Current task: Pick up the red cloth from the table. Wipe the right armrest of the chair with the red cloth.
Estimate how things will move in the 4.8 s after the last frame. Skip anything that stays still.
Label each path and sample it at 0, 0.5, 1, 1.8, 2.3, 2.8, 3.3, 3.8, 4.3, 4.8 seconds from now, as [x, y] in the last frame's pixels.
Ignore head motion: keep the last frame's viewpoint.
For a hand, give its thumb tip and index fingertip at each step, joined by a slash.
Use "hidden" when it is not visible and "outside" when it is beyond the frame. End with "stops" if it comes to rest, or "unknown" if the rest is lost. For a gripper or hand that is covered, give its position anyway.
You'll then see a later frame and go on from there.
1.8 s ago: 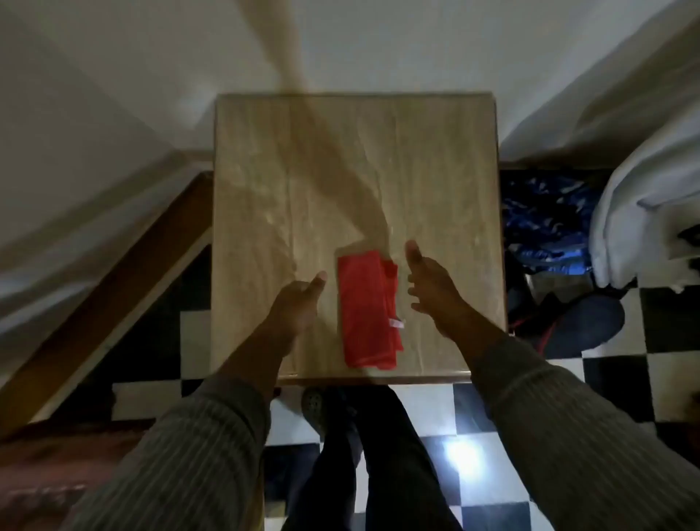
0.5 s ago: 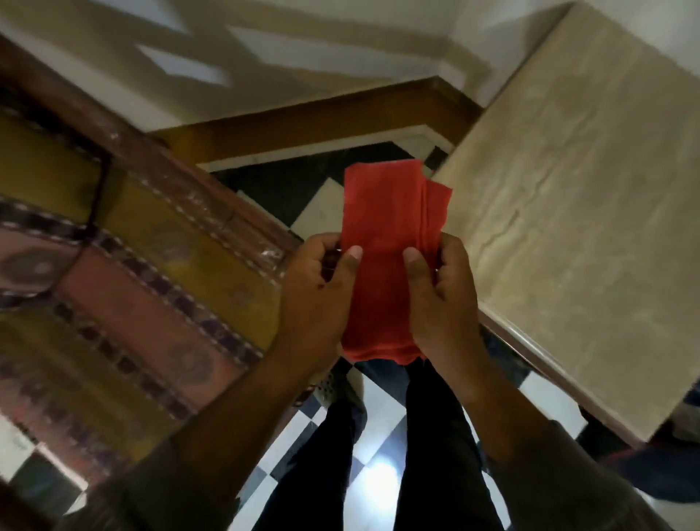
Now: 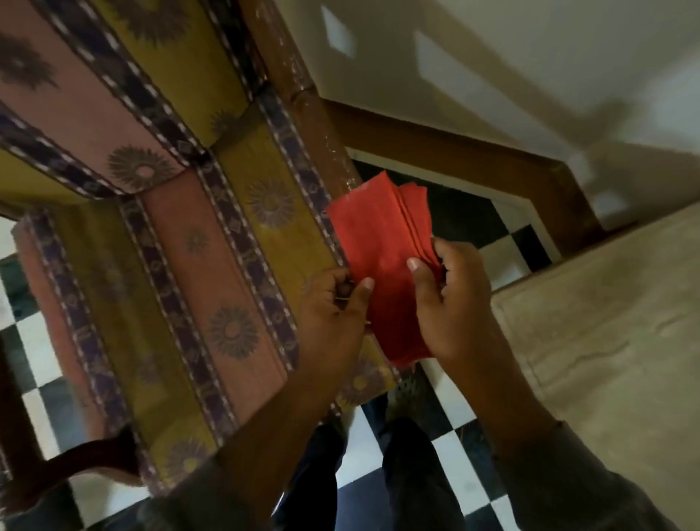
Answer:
red folded cloth: [392, 268] [386, 268] [371, 252] [377, 258] [357, 220] [338, 184] [320, 140] [303, 101] [291, 71] [277, 45]
left hand: [363, 276]/[360, 272] [344, 285]/[320, 253] [348, 281]/[313, 244] [348, 280]/[308, 245] [348, 281]/[307, 246] [347, 280]/[308, 246] [307, 207]/[271, 161] stops
right hand: [413, 257]/[424, 241] [350, 279]/[360, 229] [347, 239]/[365, 183] [350, 262]/[352, 209] [332, 210]/[338, 158] [308, 161]/[323, 111] [282, 123]/[273, 69] [258, 87]/[256, 22] [238, 58]/outside [223, 33]/outside

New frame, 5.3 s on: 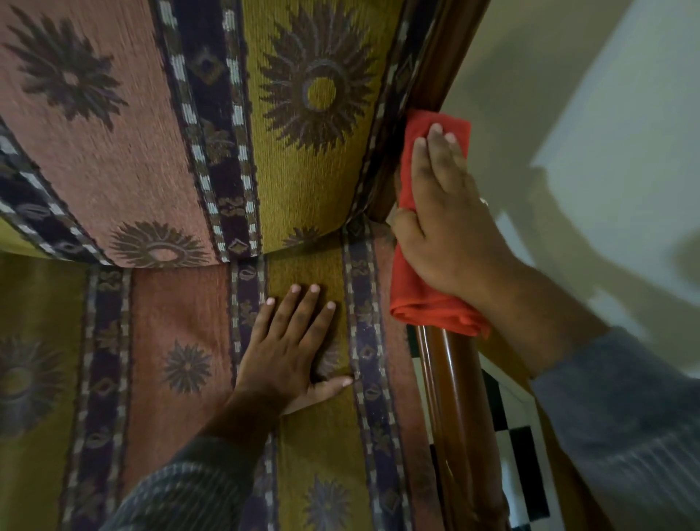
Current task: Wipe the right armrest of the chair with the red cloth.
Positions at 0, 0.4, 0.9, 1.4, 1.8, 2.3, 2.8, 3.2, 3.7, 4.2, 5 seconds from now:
red folded cloth: [435, 222] [433, 225] [435, 266] [423, 202] [427, 220] [437, 270] [456, 369] [457, 393] outside outside [454, 375]
left hand: [349, 376]/[325, 301] [350, 377]/[325, 302] [351, 376]/[325, 302] [351, 376]/[324, 304] [350, 375]/[324, 301] [351, 374]/[324, 300] [350, 385]/[310, 315] [363, 430]/[315, 349] [368, 442]/[317, 359] [365, 441]/[317, 361] [363, 436]/[315, 358]
right hand: [398, 204]/[422, 134] [392, 219]/[419, 144] [395, 252]/[427, 185] [377, 194]/[421, 114] [380, 195]/[428, 128] [393, 259]/[423, 185] [403, 364]/[439, 283] [390, 385]/[442, 292] outside/[473, 432] outside/[485, 437] [399, 343]/[443, 266]

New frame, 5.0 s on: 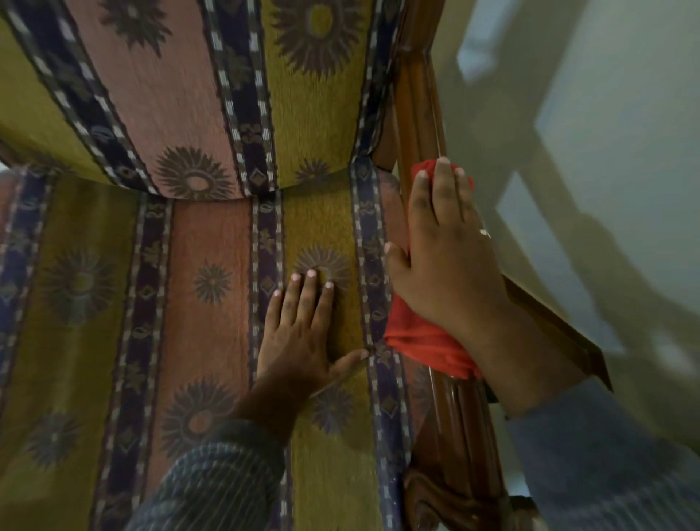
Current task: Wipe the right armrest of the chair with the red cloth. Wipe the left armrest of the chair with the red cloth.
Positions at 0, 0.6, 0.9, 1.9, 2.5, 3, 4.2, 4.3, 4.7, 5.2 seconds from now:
red folded cloth: [437, 268] [432, 248] [421, 177] [431, 232] [419, 135] [439, 258] [462, 410] [416, 421] outside outside
left hand: [364, 349]/[324, 284] [361, 352]/[323, 288] [362, 352]/[323, 288] [361, 352]/[324, 287] [361, 352]/[323, 288] [359, 348]/[323, 284] [424, 383]/[424, 413] [370, 388]/[379, 418] outside outside
right hand: [389, 240]/[427, 170] [409, 203]/[436, 162] [403, 132]/[427, 92] [397, 219]/[424, 159] [385, 109]/[417, 55] [399, 256]/[409, 200] [507, 369]/[518, 359] [467, 381]/[484, 357] outside outside

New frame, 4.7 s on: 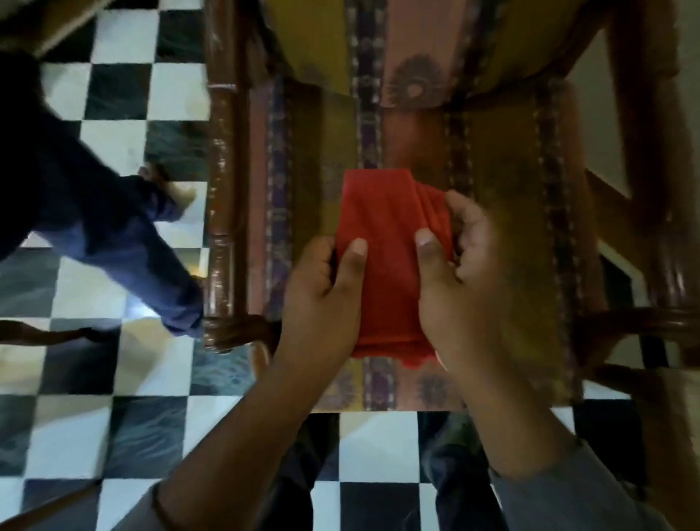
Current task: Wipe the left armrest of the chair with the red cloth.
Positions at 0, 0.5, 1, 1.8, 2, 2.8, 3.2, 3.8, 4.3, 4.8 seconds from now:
red folded cloth: [392, 265] [204, 272] [213, 267] [215, 241] [214, 222] [220, 185] [224, 158] [223, 132] [215, 191] [214, 242]
left hand: [355, 237]/[364, 251] [175, 276]/[167, 265] [260, 255]/[231, 200] [245, 220]/[225, 172] [251, 203]/[243, 154] [251, 156]/[223, 103] [251, 136]/[224, 79] [250, 113]/[221, 51] [263, 176]/[230, 126] [283, 246]/[231, 184]
right hand: [425, 221]/[446, 186] [221, 265]/[238, 233] [280, 246]/[303, 223] [313, 270]/[326, 231] [315, 270]/[328, 231] [292, 246]/[312, 205] [293, 246]/[314, 204] stops

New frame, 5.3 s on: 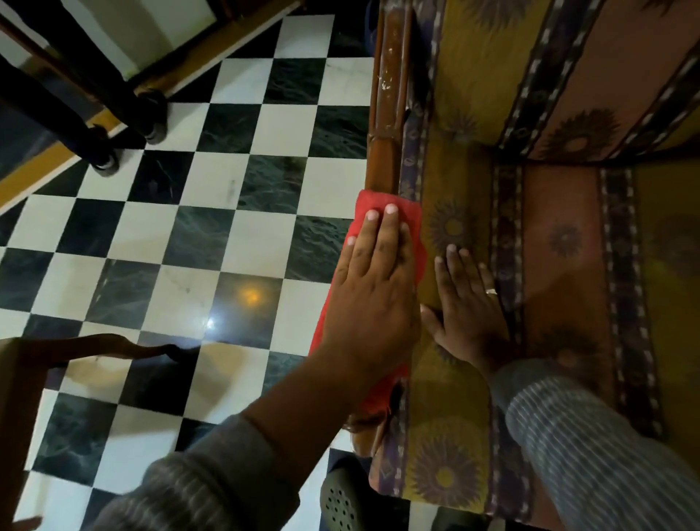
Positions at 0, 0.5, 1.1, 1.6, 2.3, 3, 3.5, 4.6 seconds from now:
red folded cloth: [372, 301] [385, 210] [390, 148] [396, 84] [393, 88] [396, 83] [400, 78] [391, 144]
left hand: [417, 282]/[402, 218] [421, 183]/[409, 123] [429, 125]/[421, 66] [433, 49]/outside [425, 56]/[389, 16] [431, 69]/[394, 4] [433, 61]/outside [430, 127]/[412, 61]
right hand: [421, 303]/[443, 259] [420, 306]/[444, 260] [408, 217]/[432, 182] stops

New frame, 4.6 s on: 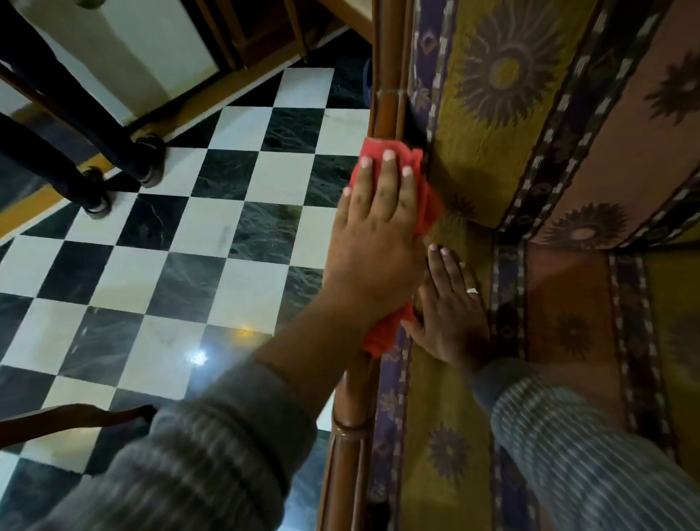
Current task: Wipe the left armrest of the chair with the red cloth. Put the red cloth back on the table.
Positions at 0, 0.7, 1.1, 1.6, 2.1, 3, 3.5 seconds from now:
red folded cloth: [383, 245] [371, 334] [378, 338] [362, 463] [367, 467] hidden hidden
left hand: [426, 230]/[405, 162] [417, 313]/[389, 245] [414, 324]/[389, 254] [374, 413]/[330, 344] [331, 423]/[327, 451] unknown
right hand: [401, 308]/[424, 261] [405, 351]/[433, 303] [404, 354]/[433, 304] [417, 400]/[413, 378] [388, 441]/[401, 424] unknown

